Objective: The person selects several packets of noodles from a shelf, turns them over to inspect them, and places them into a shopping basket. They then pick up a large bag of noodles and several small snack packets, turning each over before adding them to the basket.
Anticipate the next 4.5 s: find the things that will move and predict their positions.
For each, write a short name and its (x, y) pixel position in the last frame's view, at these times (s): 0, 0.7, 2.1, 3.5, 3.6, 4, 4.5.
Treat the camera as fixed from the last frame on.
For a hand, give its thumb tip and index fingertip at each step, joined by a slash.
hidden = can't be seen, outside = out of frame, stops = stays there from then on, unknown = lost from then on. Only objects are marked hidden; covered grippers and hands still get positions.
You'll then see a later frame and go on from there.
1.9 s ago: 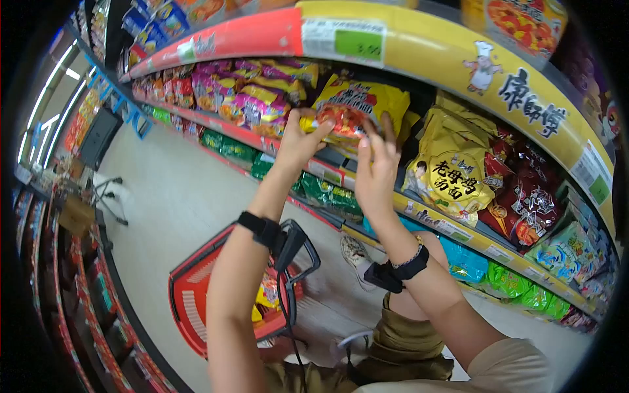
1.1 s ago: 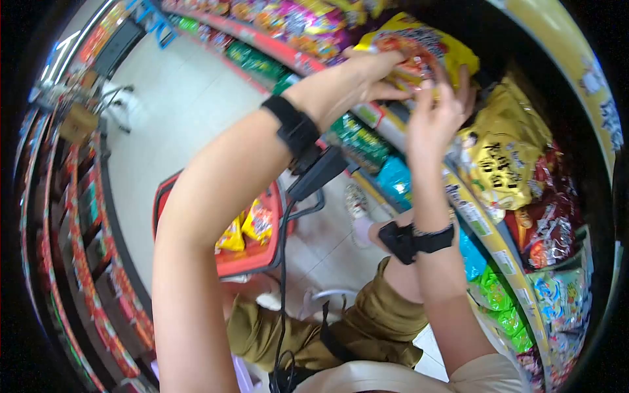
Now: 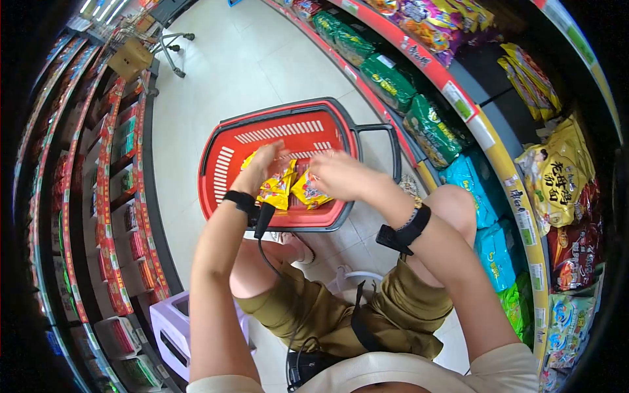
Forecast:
yellow tomato beef noodle packet: (275, 179) (268, 167) (209, 182) (240, 190) (236, 186) (243, 185) (251, 171)
left hand: (281, 140)/(285, 145) (262, 172)/(255, 163) (186, 172)/(233, 134) (222, 158)/(246, 148) (217, 159)/(243, 146) (218, 159)/(244, 151) (220, 162)/(242, 151)
right hand: (312, 184)/(318, 173) (290, 210)/(295, 199) (298, 154)/(294, 167) (325, 124)/(328, 127) (331, 121)/(336, 125) (335, 111)/(337, 129) (318, 135)/(332, 148)

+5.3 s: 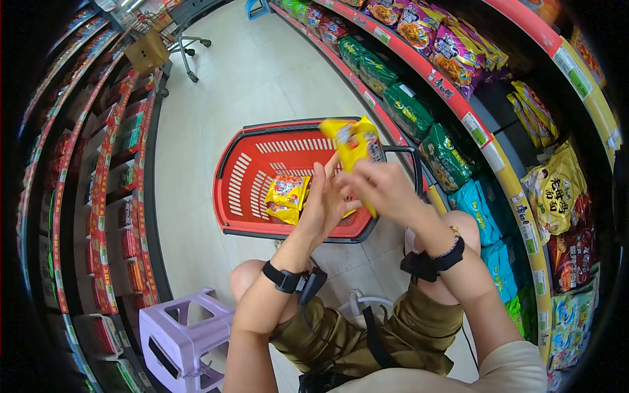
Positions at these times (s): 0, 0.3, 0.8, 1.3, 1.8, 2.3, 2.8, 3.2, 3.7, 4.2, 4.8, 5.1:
yellow tomato beef noodle packet: (352, 152) (330, 156) (352, 167) (338, 150) (397, 140) (472, 116) (513, 110) (525, 109) stops
left hand: (318, 163)/(345, 158) (314, 157)/(327, 148) (317, 160)/(336, 155) (301, 148)/(325, 140) (357, 146)/(362, 134) (439, 115)/(433, 100) (488, 125)/(487, 106) (520, 124)/(503, 109) (463, 107)/(465, 97) (311, 183)/(305, 181) (265, 179)/(272, 187) (265, 185)/(269, 194)
right hand: (354, 174)/(355, 173) (384, 140)/(385, 138) (406, 120)/(394, 130) (399, 134)/(401, 140) (428, 144)/(421, 134) (497, 128)/(499, 125) (530, 130)/(545, 126) (533, 129)/(551, 133) (499, 104)/(503, 96) (343, 225)/(341, 221) (321, 212)/(318, 208) (325, 201)/(320, 195)

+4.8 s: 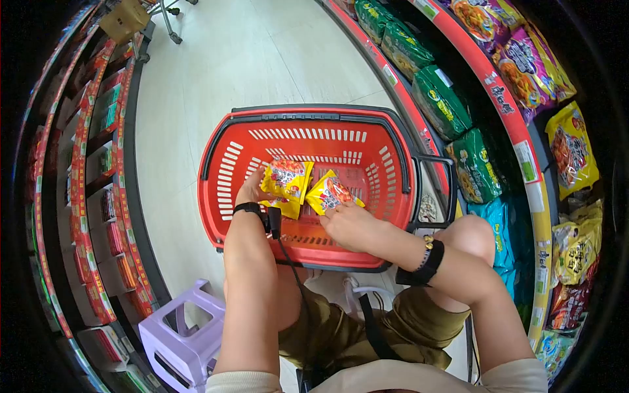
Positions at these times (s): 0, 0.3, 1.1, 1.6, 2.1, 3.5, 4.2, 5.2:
yellow tomato beef noodle packet: (286, 183) (286, 183) (280, 178) (352, 163) (389, 201) (389, 274) (418, 192) (375, 199)
left hand: (261, 168)/(269, 175) (260, 174)/(265, 183) (268, 174)/(258, 178) (300, 151)/(286, 144) (318, 152)/(338, 134) (404, 250)/(395, 177) (359, 211)/(354, 185) (363, 185)/(357, 183)
right hand: (335, 231)/(332, 223) (341, 219)/(336, 209) (345, 215)/(344, 202) (388, 175)/(393, 147) (438, 204)/(423, 190) (406, 218)/(399, 212) (503, 145)/(488, 142) (387, 193)/(381, 167)

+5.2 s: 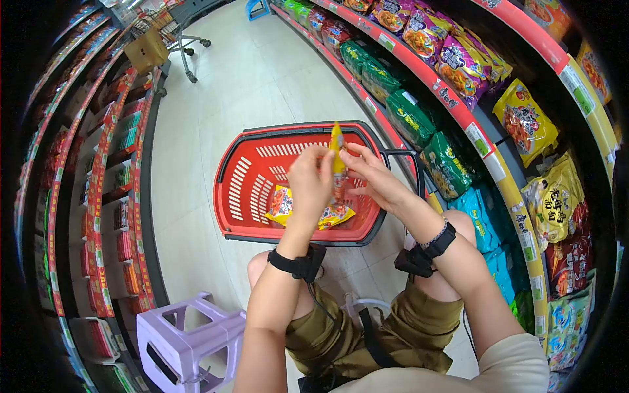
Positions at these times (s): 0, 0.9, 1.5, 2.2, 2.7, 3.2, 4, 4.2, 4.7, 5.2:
yellow tomato beef noodle packet: (338, 162) (344, 159) (319, 117) (321, 115) (382, 106) (495, 108) (521, 123) stops
left hand: (329, 153)/(326, 154) (306, 134)/(315, 137) (258, 126)/(276, 122) (312, 132)/(297, 126) (351, 133)/(325, 115) (463, 156)/(456, 133) (514, 159)/(519, 137) (514, 160)/(519, 138) (493, 109)/(489, 89) (336, 171)/(336, 175)
right hand: (345, 155)/(347, 152) (404, 116)/(378, 115) (392, 144)/(386, 153) (357, 177)/(366, 124) (405, 124)/(401, 110) (497, 142)/(514, 137) (529, 144)/(547, 145) (533, 139)/(556, 137) (516, 122)/(522, 115) (358, 191)/(354, 185)

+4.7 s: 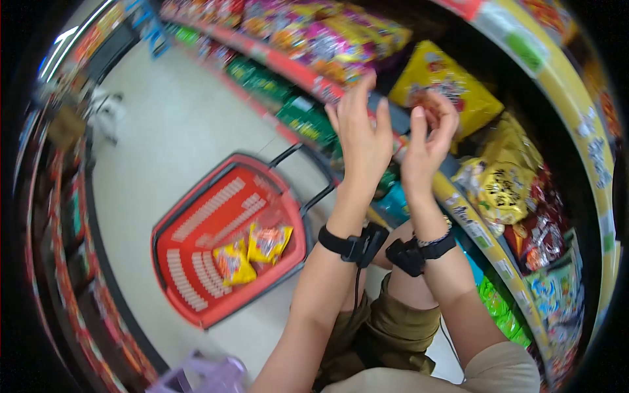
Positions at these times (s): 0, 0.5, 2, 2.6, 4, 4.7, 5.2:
yellow tomato beef noodle packet: (268, 242) (268, 242) (222, 120) (282, 140) (305, 173) (337, 137) (312, 171)
left hand: (382, 103)/(370, 77) (244, 215)/(247, 217) (224, 173)/(222, 162) (237, 168)/(260, 156) (213, 185)/(232, 167) (278, 175)/(282, 183) (270, 183)/(272, 187)
right hand: (419, 109)/(429, 95) (254, 248)/(252, 238) (288, 151)/(278, 133) (350, 152)/(334, 150) (375, 136)/(353, 137) (400, 124)/(377, 117) (365, 147)/(386, 111)

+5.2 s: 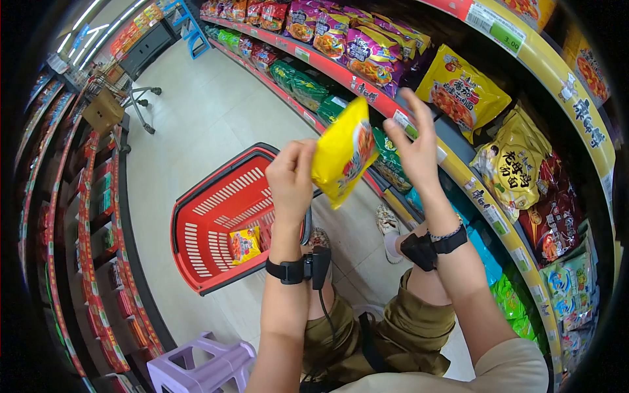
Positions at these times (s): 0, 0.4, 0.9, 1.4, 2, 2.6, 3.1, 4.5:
yellow tomato beef noodle packet: (346, 151) (349, 185) (355, 170) (364, 158) (357, 149) (358, 134) (420, 98) (469, 86)
left hand: (312, 145)/(313, 150) (336, 157)/(331, 154) (348, 166)/(342, 150) (339, 162)/(330, 147) (294, 139)/(298, 136) (328, 147)/(324, 141) (391, 122)/(361, 95) (456, 123)/(455, 105)
right hand: (390, 123)/(406, 95) (352, 167)/(358, 159) (363, 150)/(364, 146) (399, 120)/(397, 120) (420, 108)/(413, 107) (425, 108)/(413, 106) (458, 125)/(476, 109) (456, 113)/(477, 98)

